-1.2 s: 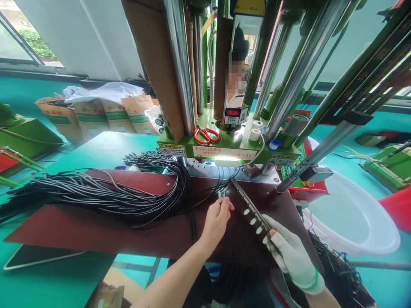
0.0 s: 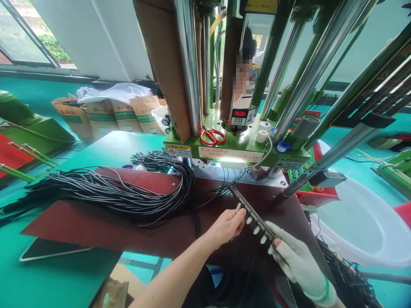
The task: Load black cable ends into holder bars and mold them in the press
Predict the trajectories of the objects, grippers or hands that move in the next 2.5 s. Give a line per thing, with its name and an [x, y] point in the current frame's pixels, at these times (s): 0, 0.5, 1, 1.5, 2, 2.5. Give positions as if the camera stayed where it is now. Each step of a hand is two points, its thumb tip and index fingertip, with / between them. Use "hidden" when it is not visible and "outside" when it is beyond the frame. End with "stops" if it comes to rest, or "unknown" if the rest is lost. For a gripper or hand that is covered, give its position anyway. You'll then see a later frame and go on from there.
metal holder bar: [257, 219] [252, 215] [250, 216] [254, 221] [257, 208] [254, 198]
left hand: [245, 209]/[238, 228] [243, 209]/[229, 227] [242, 211]/[227, 227] [245, 216]/[234, 229] [216, 199]/[215, 203] [228, 182]/[222, 182]
right hand: [275, 238]/[266, 224] [279, 240]/[267, 225] [277, 240]/[266, 226] [280, 249]/[268, 231] [279, 222]/[275, 220] [281, 203]/[276, 199]

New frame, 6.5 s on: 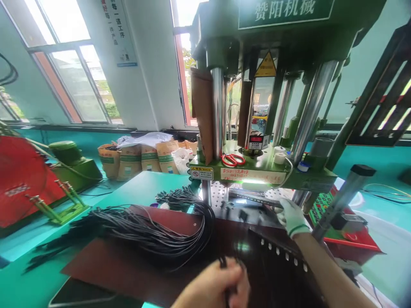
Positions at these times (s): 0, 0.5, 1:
metal holder bar: [257, 198] [263, 214] [270, 230]
few black cables with molded ends: [229, 272] [180, 204] hidden
left hand: [236, 261]/[235, 285] [180, 191]/[183, 198] [192, 206]/[191, 214]

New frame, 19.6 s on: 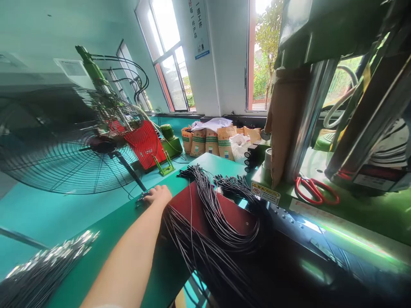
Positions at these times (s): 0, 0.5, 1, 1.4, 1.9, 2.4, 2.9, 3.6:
large bundle of black cables with metal plugs: [215, 267] [213, 265] outside outside outside [250, 302] [243, 284] [258, 307]
left hand: [172, 188]/[169, 188] [164, 194]/[163, 193] outside/[301, 300] outside outside outside/[263, 287] [235, 281]/[256, 282] outside

